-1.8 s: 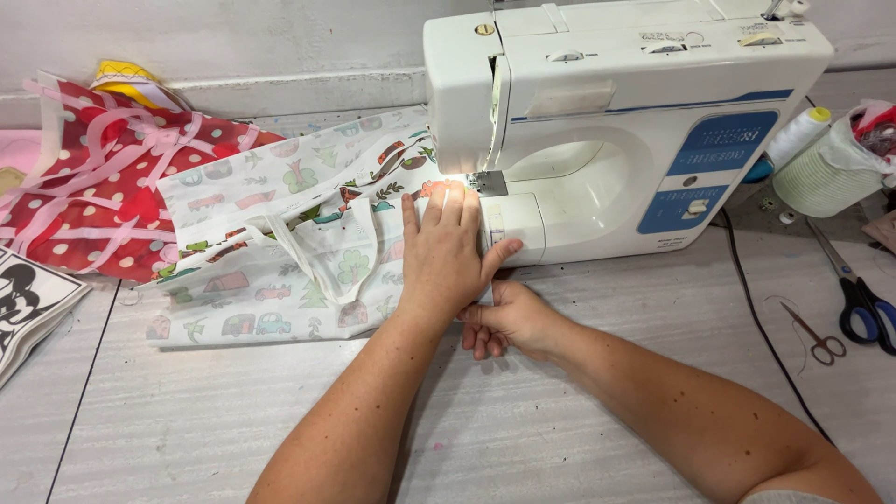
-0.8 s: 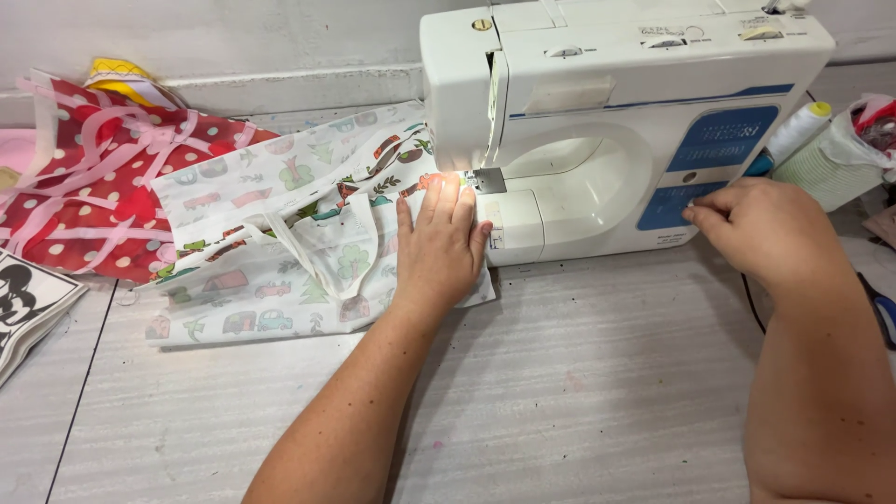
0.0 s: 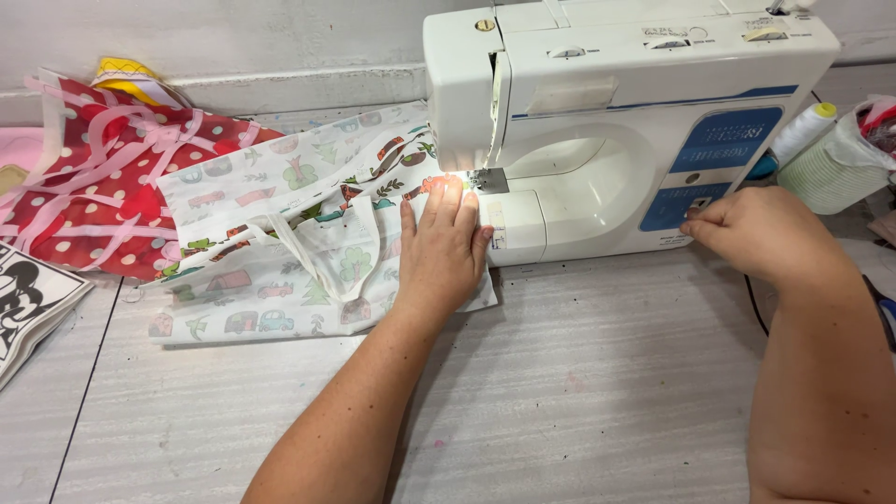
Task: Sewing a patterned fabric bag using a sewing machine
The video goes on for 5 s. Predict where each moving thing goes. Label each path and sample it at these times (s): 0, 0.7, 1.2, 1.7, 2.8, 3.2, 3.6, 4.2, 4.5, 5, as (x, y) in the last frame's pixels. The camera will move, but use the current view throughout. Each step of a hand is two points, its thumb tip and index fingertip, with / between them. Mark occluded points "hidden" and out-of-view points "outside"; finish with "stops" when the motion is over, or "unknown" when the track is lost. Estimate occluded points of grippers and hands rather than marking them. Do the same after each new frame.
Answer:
left hand: (487, 228)/(473, 200) (490, 228)/(472, 199) (492, 223)/(471, 193) (496, 230)/(465, 200) (484, 272)/(474, 237) (482, 261)/(472, 237) (478, 262)/(475, 235) (472, 257)/(472, 229) (470, 251)/(470, 221) (468, 247)/(471, 220)
right hand: (687, 223)/(686, 230) (577, 256)/(573, 255) (476, 300)/(483, 309) (469, 302)/(476, 310) (485, 290)/(485, 294) (478, 288)/(480, 291) (478, 282)/(479, 287) (480, 279)/(481, 288) (481, 278)/(479, 284) (493, 278)/(497, 277)

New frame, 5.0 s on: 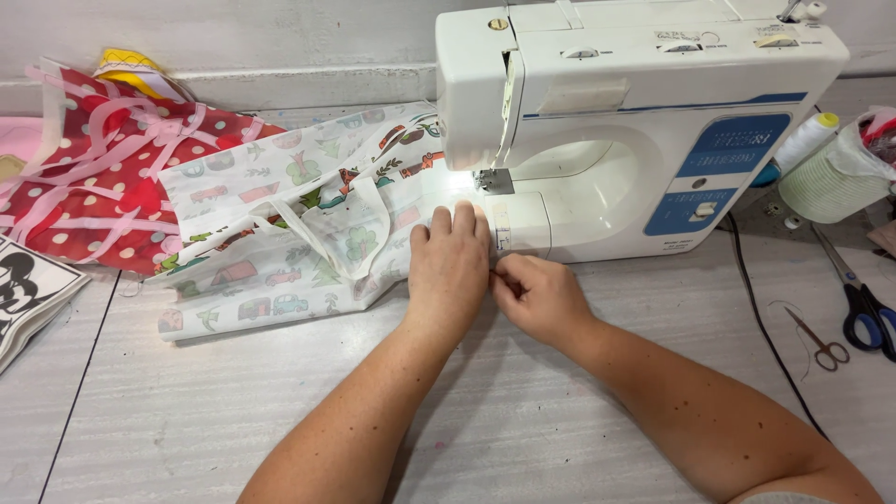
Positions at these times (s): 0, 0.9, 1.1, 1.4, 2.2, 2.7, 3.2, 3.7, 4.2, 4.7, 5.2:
left hand: (470, 247)/(473, 220) (467, 251)/(471, 223) (466, 250)/(472, 225) (466, 251)/(472, 228) (459, 247)/(472, 229) (466, 247)/(471, 232) (466, 245)/(474, 234) (463, 250)/(475, 241) (477, 278)/(476, 233) (474, 279)/(473, 226) (479, 286)/(472, 224)
right hand: (494, 280)/(498, 278) (491, 282)/(488, 270) (489, 281)/(487, 268) (491, 280)/(488, 268) (490, 279)/(485, 260) (492, 280)/(486, 255) (493, 281)/(486, 252) (495, 281)/(488, 245) (501, 286)/(490, 239) (505, 291)/(490, 234) (496, 288)/(487, 223)

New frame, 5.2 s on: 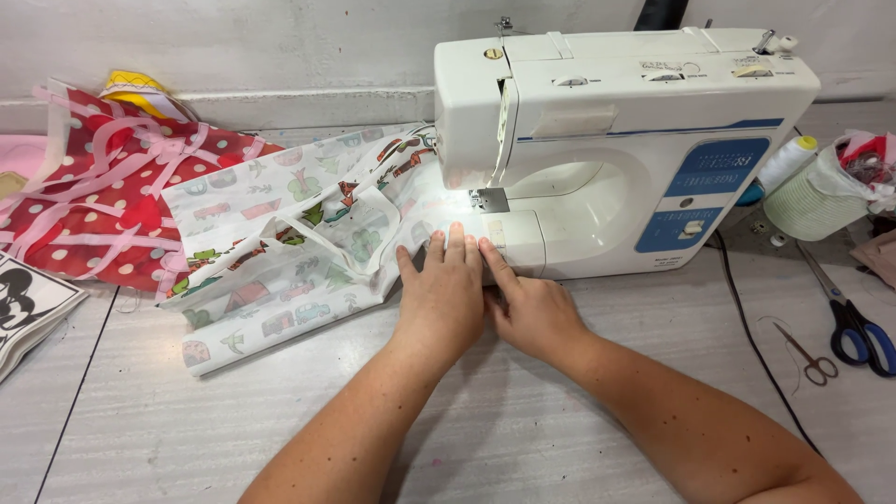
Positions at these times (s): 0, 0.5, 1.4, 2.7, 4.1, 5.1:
left hand: (476, 302)/(469, 242) (474, 308)/(468, 236) (477, 301)/(466, 228) (488, 299)/(463, 216) (496, 295)/(463, 207) (513, 290)/(459, 196)
right hand: (493, 304)/(483, 240) (496, 311)/(484, 240) (492, 305)/(484, 239) (684, 239)/(690, 234) (697, 235)/(693, 237) (693, 232)/(696, 238)

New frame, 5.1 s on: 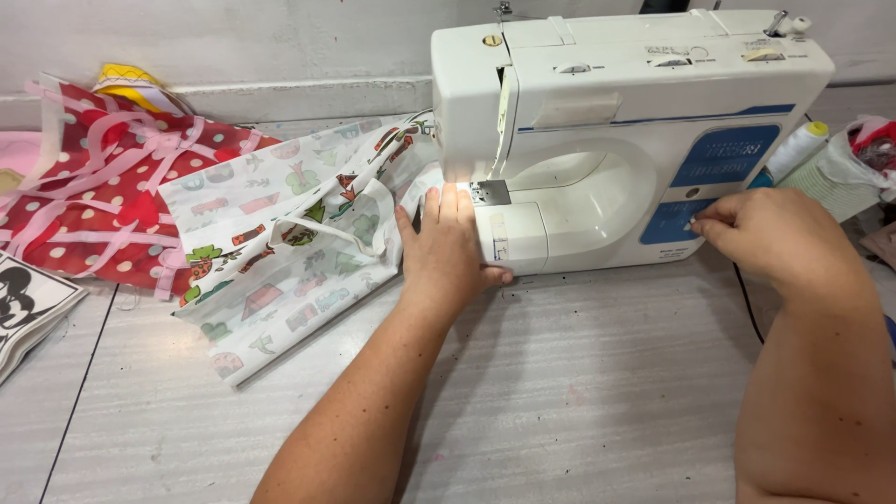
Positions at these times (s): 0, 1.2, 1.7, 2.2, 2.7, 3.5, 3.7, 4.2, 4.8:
white patterned fabric bag: (302, 232) (301, 234) (300, 233) (300, 232) (301, 233) (301, 235) (298, 235) (298, 234) (289, 245)
left hand: (515, 284)/(460, 189) (524, 276)/(460, 184) (524, 275)/(461, 191) (525, 277)/(461, 185) (526, 279)/(461, 185) (527, 266)/(462, 189) (517, 251)/(460, 193) (492, 219)/(463, 225) (498, 224)/(445, 196)
right hand: (700, 224)/(703, 230) (697, 228)/(701, 245) (689, 235)/(695, 253) (690, 234)/(695, 253) (684, 218)/(677, 227) (509, 126)/(490, 125) (500, 173)/(494, 171) (863, 65)/(845, 51) (795, 60)/(784, 65)

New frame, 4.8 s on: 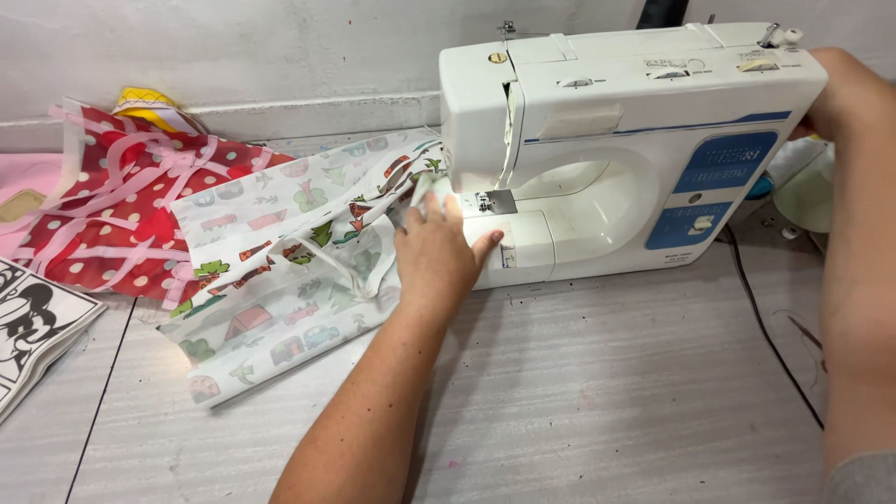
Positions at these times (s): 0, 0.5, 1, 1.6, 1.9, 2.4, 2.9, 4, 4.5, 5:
white patterned fabric bag: (298, 256) (290, 263) (290, 262) (287, 263) (291, 263) (287, 266) (276, 269) (294, 278) (280, 269) (286, 252)
small metal scissors: (808, 335) (808, 335) (817, 338) (641, 316) (525, 301) (515, 317) (503, 327) (476, 318) (747, 311) (806, 332)
left hand: (501, 231)/(448, 205) (426, 212)/(416, 232) (427, 219)/(433, 205) (427, 225)/(430, 228) (444, 225)/(438, 229) (433, 224)/(433, 231) (391, 241)/(393, 247) (456, 258)/(458, 270) (401, 193)/(389, 183) (436, 148)/(433, 153)
right hand: (785, 65)/(775, 69) (830, 100)/(816, 116) (816, 346)/(818, 329) (721, 287)/(710, 280) (550, 303)/(532, 299) (531, 316)/(520, 300) (508, 339)/(512, 331) (483, 341)/(494, 349) (733, 329)/(769, 348) (796, 349)/(831, 371)

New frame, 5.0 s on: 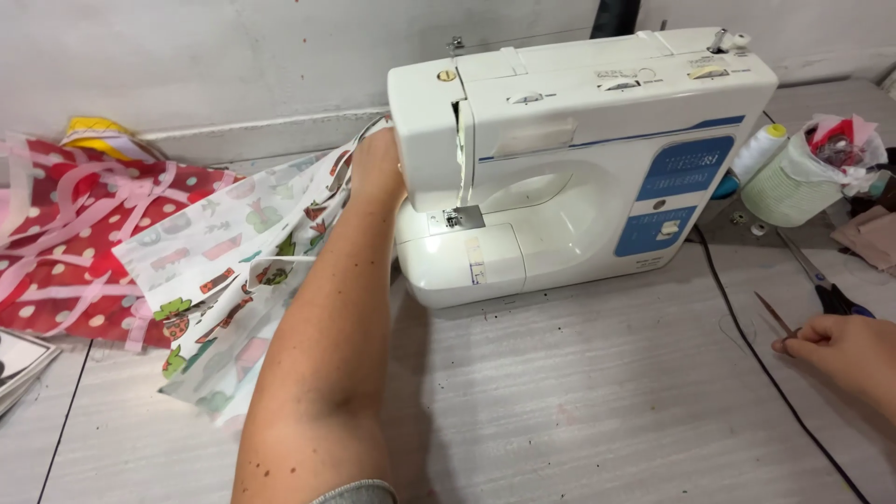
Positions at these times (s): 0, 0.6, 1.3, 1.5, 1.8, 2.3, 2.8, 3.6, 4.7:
white patterned fabric bag: (252, 273) (216, 262) (210, 239) (183, 245) (110, 312) (287, 343) (317, 395) (271, 418) (283, 373)
small metal scissors: (784, 326) (759, 338) stops
left hand: (405, 157)/(402, 162) (353, 138)/(353, 131) (91, 10)/outside unknown
right hand: (777, 342)/(811, 362) (767, 348)/(781, 360) (364, 450)/(378, 329) outside/(273, 356) outside/(269, 430) (441, 316)/(426, 295) (466, 297)/(465, 309) (462, 363)/(458, 342) (455, 367)/(461, 352)

